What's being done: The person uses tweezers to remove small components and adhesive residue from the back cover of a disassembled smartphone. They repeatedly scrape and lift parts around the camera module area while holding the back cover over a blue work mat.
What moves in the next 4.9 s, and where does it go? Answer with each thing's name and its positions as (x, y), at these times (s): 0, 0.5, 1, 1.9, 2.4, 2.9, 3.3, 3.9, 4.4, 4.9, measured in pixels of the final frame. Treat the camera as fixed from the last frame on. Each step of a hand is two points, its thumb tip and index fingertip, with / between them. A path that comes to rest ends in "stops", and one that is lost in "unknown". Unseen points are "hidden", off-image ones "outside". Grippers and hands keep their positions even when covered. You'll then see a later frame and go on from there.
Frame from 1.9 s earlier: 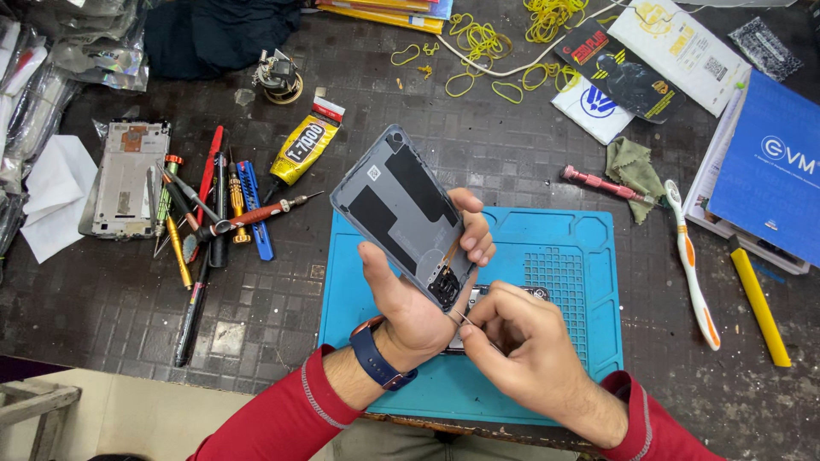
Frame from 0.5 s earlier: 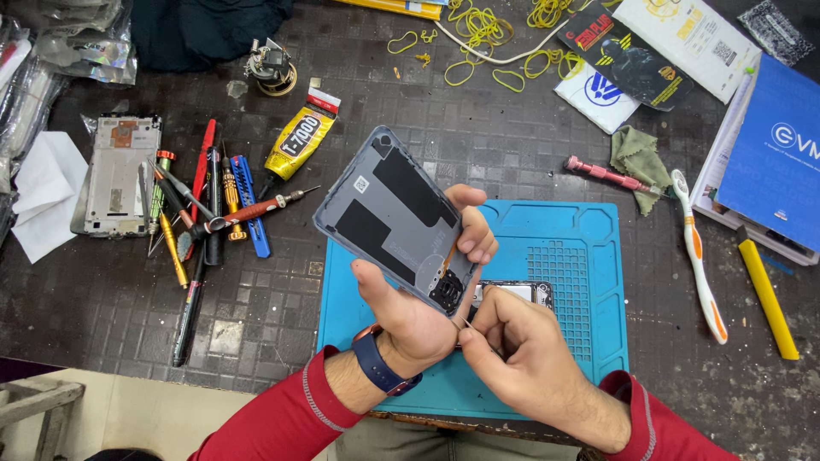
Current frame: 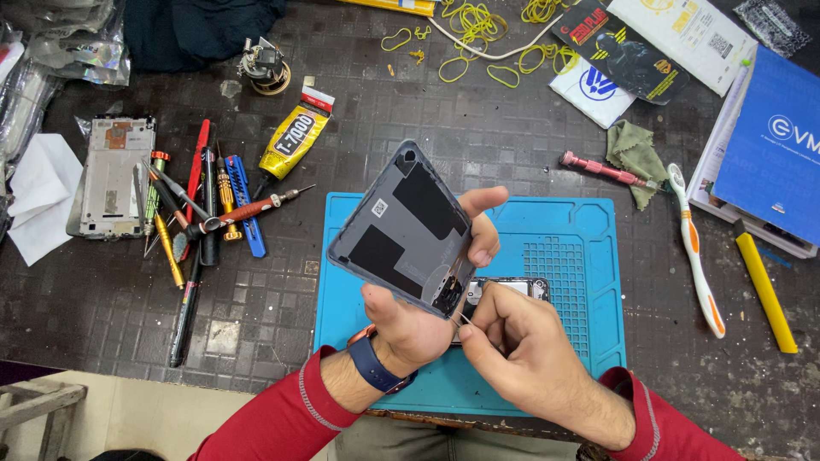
grey smartphone back cover: (404, 228) (423, 240) (406, 240) (380, 228) (381, 219) (449, 235) (464, 249) (489, 278) (523, 298) (520, 301)
metal tweezers: (484, 337) (484, 338) (486, 342) (487, 338) (511, 322) (628, 264) (603, 265) (608, 280) (632, 262) (611, 267)
left hand: (357, 293)/(474, 202) (374, 309)/(500, 208) (372, 313)/(472, 238) (327, 286)/(451, 242) (318, 257)/(454, 230) (375, 217)/(530, 244) (394, 225)/(550, 261) (427, 238)/(565, 295) (478, 271)/(560, 335) (490, 281)/(556, 333)
right hand: (463, 334)/(486, 342) (465, 337)/(490, 346) (465, 337)/(495, 349) (464, 340)/(480, 340) (486, 315)/(489, 302) (600, 232)/(609, 235) (584, 235)/(589, 235) (585, 246)/(594, 247) (582, 253)/(581, 257) (569, 262)/(566, 266)

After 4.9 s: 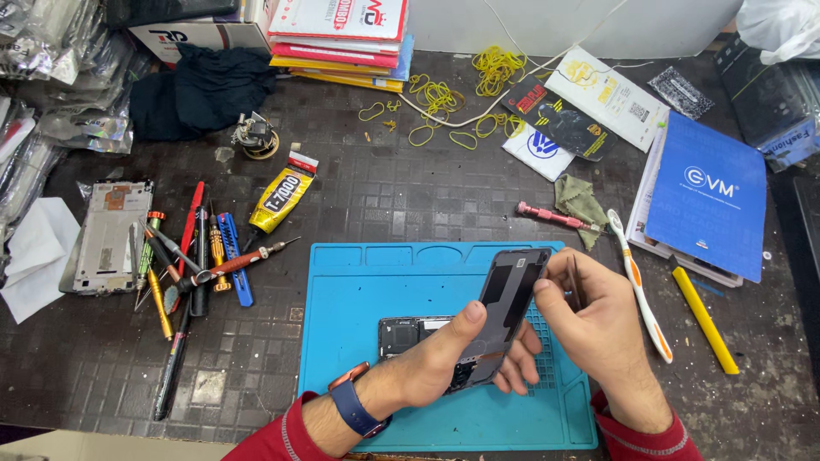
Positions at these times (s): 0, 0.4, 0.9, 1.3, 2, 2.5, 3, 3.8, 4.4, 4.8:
grey smartphone back cover: (497, 318) (503, 319) (506, 321) (499, 314) (504, 320) (432, 280) (392, 258) (401, 260) (407, 260) (410, 258)
metal tweezers: (574, 284) (586, 293) (593, 312) (575, 317) (572, 307) (581, 306) (514, 339) (542, 316) (637, 185) (588, 235)
left hand: (468, 296)/(533, 348) (467, 300)/(531, 352) (466, 297)/(533, 357) (453, 283)/(529, 349) (474, 311)/(527, 355) (366, 267)/(496, 299) (327, 253)/(449, 253) (342, 245)/(455, 256) (346, 245)/(470, 261) (349, 245)/(474, 264)
right hand: (538, 283)/(536, 287) (548, 290)/(559, 304) (568, 288)/(566, 299) (547, 293)/(550, 294) (551, 291)/(556, 306) (553, 281)/(538, 289) (482, 332)/(485, 320) (530, 309)/(527, 302) (674, 215)/(660, 210) (575, 247)/(572, 225)

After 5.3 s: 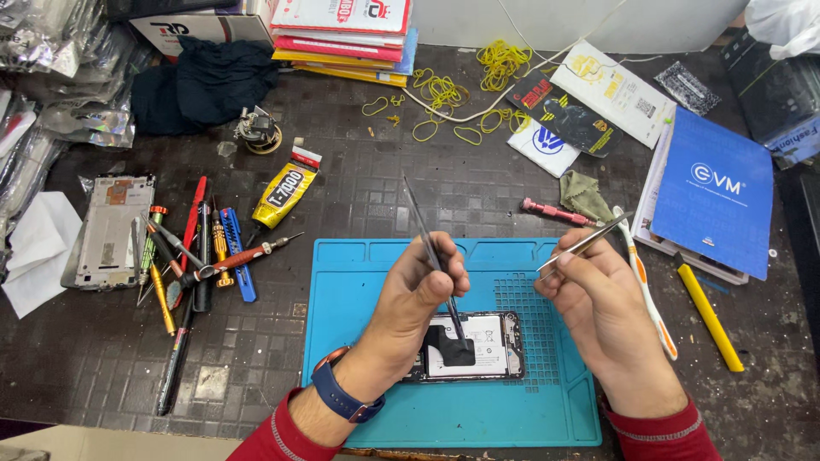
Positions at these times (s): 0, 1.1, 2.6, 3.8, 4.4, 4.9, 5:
grey smartphone back cover: (434, 261) (447, 248) (427, 286) stops
left hand: (440, 279)/(455, 253) (451, 260)/(459, 237) (369, 247)/(479, 259) stops

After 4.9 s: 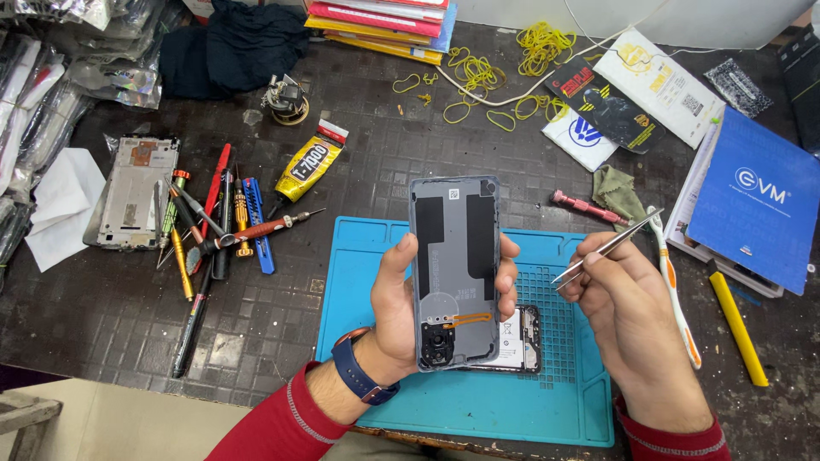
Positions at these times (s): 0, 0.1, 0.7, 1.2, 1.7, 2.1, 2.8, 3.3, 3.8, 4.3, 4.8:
grey smartphone back cover: (455, 273) (456, 273) (455, 272) (455, 271) (456, 271) (494, 288) (496, 298) stops
metal tweezers: (606, 248) (607, 249) (608, 247) (605, 247) (605, 247) (648, 255) (582, 293) (581, 285) (582, 280) (574, 287) (581, 280)
left hand: (403, 229)/(510, 248) (403, 229)/(510, 248) (401, 233)/(508, 248) (401, 231)/(508, 246) (402, 233)/(508, 248) (466, 235)/(540, 267) (476, 250)/(532, 272) stops
right hand: (596, 254)/(586, 247) (596, 255)/(585, 250) (597, 255)/(586, 248) (595, 255)/(584, 248) (594, 254)/(582, 248) (600, 270)/(606, 255) (523, 312)/(533, 294) (529, 306)/(537, 287) (533, 301)/(539, 283) (524, 310)/(531, 291) (533, 301)/(539, 283)

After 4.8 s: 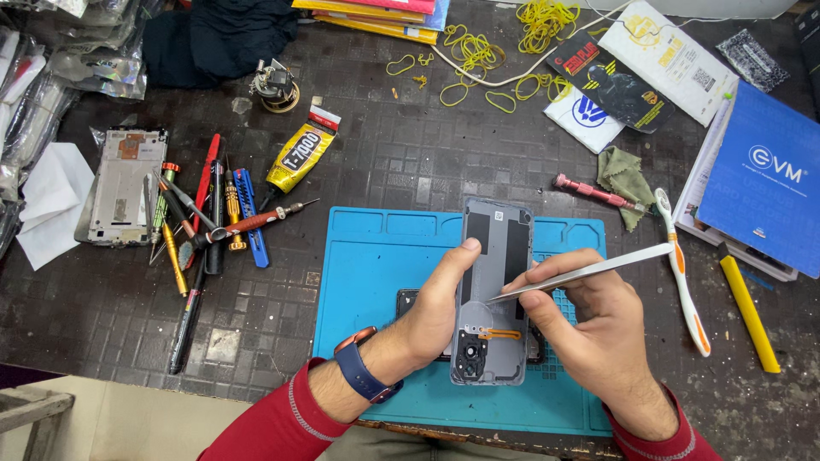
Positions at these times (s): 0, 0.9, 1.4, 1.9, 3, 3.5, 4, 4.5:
grey smartphone back cover: (492, 291) (468, 275) (457, 266) (453, 264) (452, 271) (453, 272) (453, 268) (458, 252)
metal tweezers: (579, 274) (612, 266) (580, 302) (575, 306) (565, 316) (566, 322) (557, 324) (559, 317)
left hand: (470, 242)/(525, 263) (421, 212)/(509, 247) (395, 208)/(497, 228) (392, 209)/(489, 224) (401, 214)/(489, 231) (408, 219)/(489, 232) (406, 216)/(490, 229) (405, 207)/(507, 218)
right hand: (529, 296)/(536, 277) (555, 286)/(564, 269) (521, 327)/(531, 308) (516, 332)/(531, 314) (502, 337)/(517, 324) (499, 337)/(513, 329) (493, 339)/(509, 329) (497, 332)/(513, 315)

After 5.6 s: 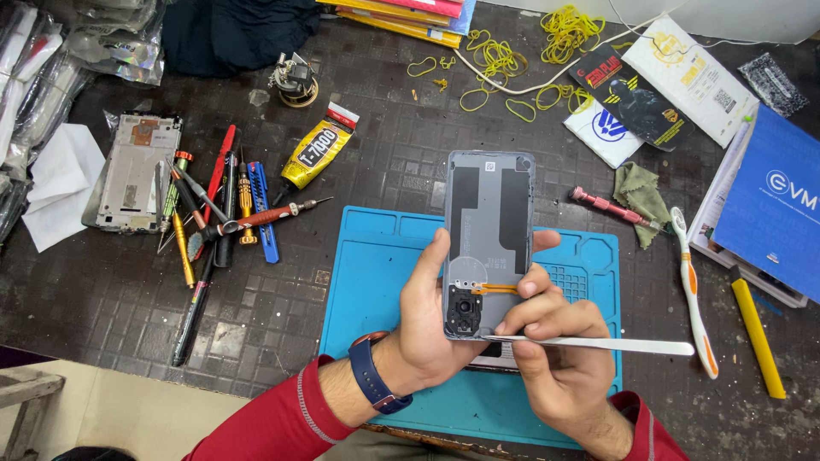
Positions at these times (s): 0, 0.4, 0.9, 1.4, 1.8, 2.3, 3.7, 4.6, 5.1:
grey smartphone back cover: (488, 245) (490, 245) (497, 245) (493, 245) (485, 245) (485, 242) (479, 234) (458, 233) (453, 231)
metal tweezers: (588, 342) (581, 348) (579, 375) (583, 365) (581, 353) (589, 355) (586, 339) (586, 361) (581, 365)
left hand: (433, 218)/(548, 238) (436, 217)/(550, 239) (439, 221)/(555, 243) (437, 223)/(550, 245) (432, 223)/(546, 241) (432, 219)/(545, 243) (423, 229)/(536, 234) (415, 233)/(519, 221) (406, 229)/(512, 219)
right hand: (514, 339)/(537, 331) (505, 340)/(524, 333) (497, 352)/(518, 344) (499, 346)/(518, 335) (504, 345)/(524, 333) (511, 346)/(536, 336) (509, 348)/(515, 327) (499, 343)/(514, 333) (497, 348)/(512, 333)

